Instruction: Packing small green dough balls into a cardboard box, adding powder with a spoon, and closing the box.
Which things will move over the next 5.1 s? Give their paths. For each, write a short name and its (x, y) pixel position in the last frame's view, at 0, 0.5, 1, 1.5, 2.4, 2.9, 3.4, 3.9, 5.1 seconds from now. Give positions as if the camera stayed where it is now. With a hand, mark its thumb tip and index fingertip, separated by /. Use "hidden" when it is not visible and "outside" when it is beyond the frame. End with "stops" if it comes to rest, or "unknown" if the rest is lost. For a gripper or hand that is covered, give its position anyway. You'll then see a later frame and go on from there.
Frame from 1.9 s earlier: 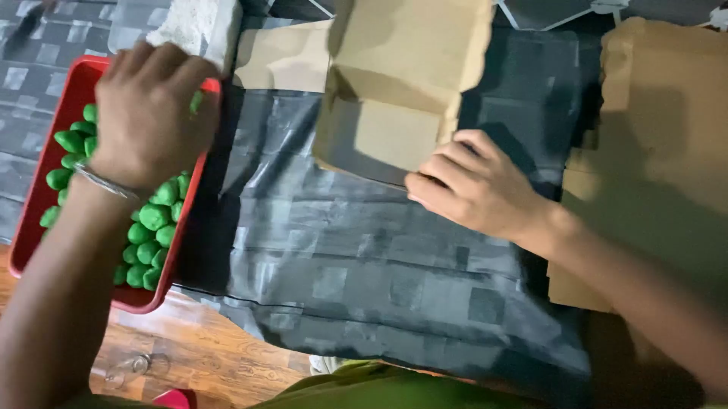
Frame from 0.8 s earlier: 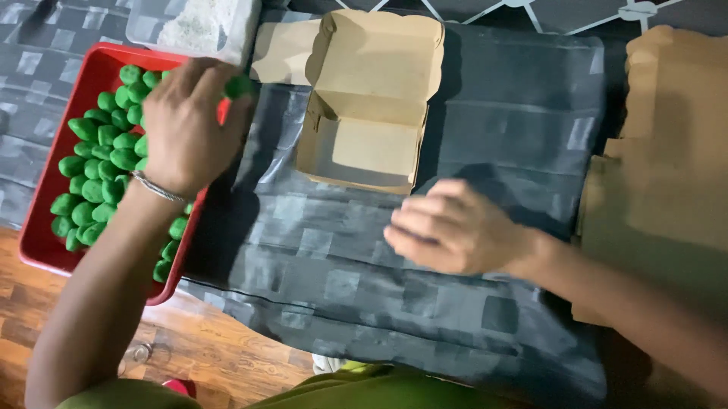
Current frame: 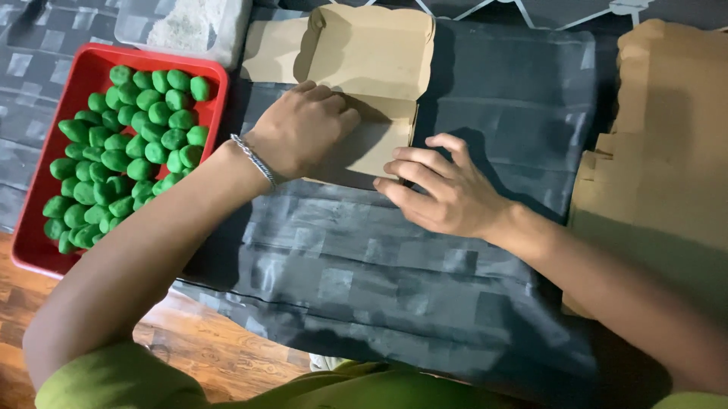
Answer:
green dough ball: (200, 87) (200, 87) (200, 87) (200, 87) (200, 87) (200, 87) (200, 87) (200, 87) (339, 130)
left hand: (339, 120)/(345, 121) (330, 123)/(324, 118) (330, 132)/(324, 115) (210, 81)/(205, 81) (335, 138)/(338, 122) (336, 111)/(339, 105) (338, 117)/(333, 115) (326, 100)/(305, 94) (349, 131)/(349, 118)
right hand: (393, 189)/(382, 185) (399, 180)/(380, 182) (401, 177)/(380, 182) (400, 176)/(378, 182) (401, 179)/(379, 184) (402, 181)/(380, 182) (399, 182)/(380, 185) (389, 182)/(381, 185) (399, 175)/(385, 183)

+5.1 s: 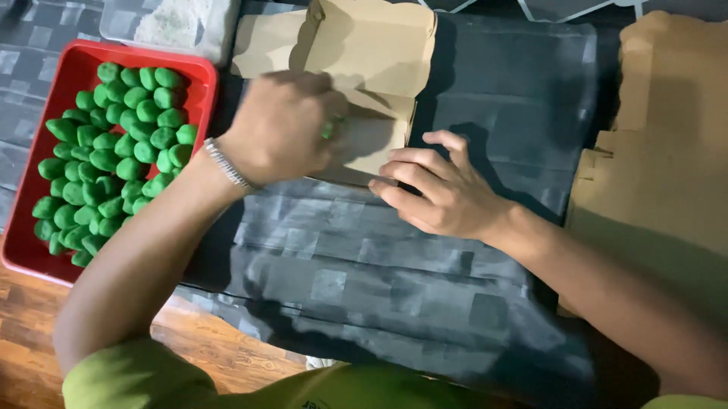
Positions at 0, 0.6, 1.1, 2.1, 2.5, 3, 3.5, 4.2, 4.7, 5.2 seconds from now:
green dough ball: (330, 128) (346, 127) (344, 125) stops
green dough ball: (167, 77) (167, 77) (167, 77) (181, 72) (186, 70) (371, 138) (382, 131) (375, 128) (370, 127) (367, 121)
left hand: (341, 129)/(340, 116) (350, 102)/(356, 97) (344, 112)/(342, 116) (174, 82)/(155, 61) (181, 73)/(169, 69) (375, 140)/(367, 136) (360, 109)/(358, 112) (365, 117)/(364, 121) (378, 128)/(357, 118) (183, 94)/(165, 100)

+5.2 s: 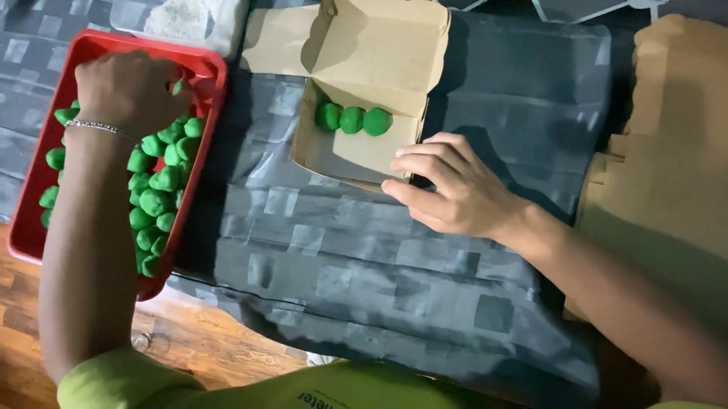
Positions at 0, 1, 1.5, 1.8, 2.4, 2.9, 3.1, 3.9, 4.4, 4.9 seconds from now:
green dough ball: (177, 86) (388, 130) (407, 132) (402, 128) stops
green dough ball: (160, 72) (160, 72) (160, 72) (160, 72) (160, 72) (213, 82) (235, 86) (318, 102) (336, 146) (335, 143)
left hand: (191, 88)/(173, 93) (393, 143)/(383, 110) (402, 129)/(400, 118) (404, 134)/(392, 121) (356, 81)/(348, 61) (177, 76)/(154, 61) (178, 78)/(145, 64) (303, 112)/(314, 85) (327, 145)/(333, 133) (325, 151)/(338, 132)
right hand: (407, 176)/(389, 182) (391, 197)/(428, 122) (390, 193)/(421, 121) (391, 193)/(418, 128) (395, 186)/(405, 167) stops

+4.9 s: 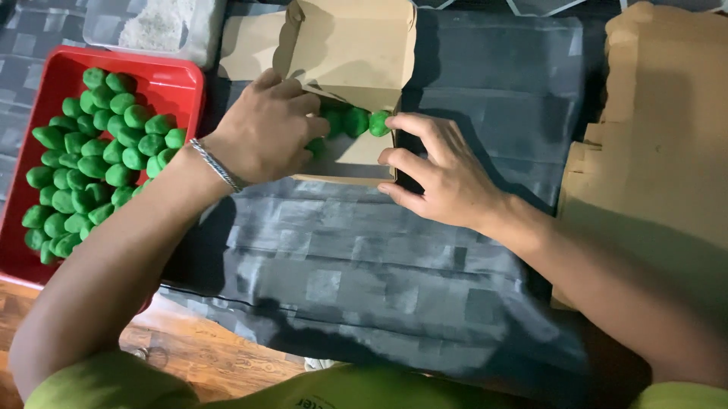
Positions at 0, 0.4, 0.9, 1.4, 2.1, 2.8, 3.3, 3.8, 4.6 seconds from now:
green dough ball: (159, 124) (159, 124) (159, 124) (159, 122) (159, 120) (338, 152) (336, 149) (340, 148) (336, 152)
left hand: (307, 155)/(318, 135) (311, 150)/(308, 132) (309, 144)/(313, 127) (187, 70)/(166, 61) (169, 139)/(162, 115) (331, 156)/(332, 138) (328, 152)/(333, 134) (322, 132)/(332, 130) (331, 163)/(335, 135)

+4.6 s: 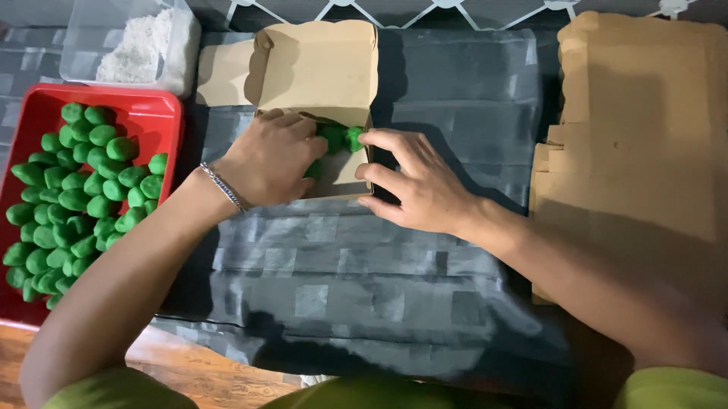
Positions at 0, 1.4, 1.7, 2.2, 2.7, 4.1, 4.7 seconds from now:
green dough ball: (121, 149) (121, 149) (121, 149) (121, 149) (121, 149) hidden (338, 170)
left hand: (312, 179)/(313, 152) (313, 166)/(315, 150) (317, 166)/(314, 149) (329, 181)/(321, 155) (323, 171)/(321, 148) (140, 117)/(111, 128) (335, 164)/(340, 159)

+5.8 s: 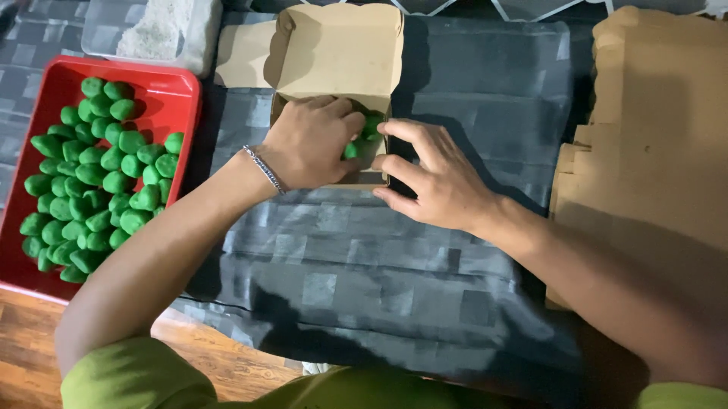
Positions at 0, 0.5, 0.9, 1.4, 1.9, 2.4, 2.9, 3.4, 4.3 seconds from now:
green dough ball: (123, 109) (123, 109) (123, 109) (144, 93) (160, 53) (359, 151) (375, 148) (369, 146) (375, 154)
left hand: (361, 157)/(353, 132) (243, 76)/(243, 74) (122, 122)/(110, 122) (162, 102)/(131, 96) (159, 73)/(167, 48) (357, 164)/(362, 132) (373, 152)/(367, 139) (376, 163)/(374, 127) (345, 152)/(348, 133)
right hand: (377, 185)/(374, 166) (377, 186)/(382, 166) (376, 184)/(382, 168) (377, 182)/(384, 168) (376, 184)/(382, 168) (377, 186)/(374, 160) (378, 183)/(373, 141) (378, 184)/(373, 154) (380, 184)/(377, 156)

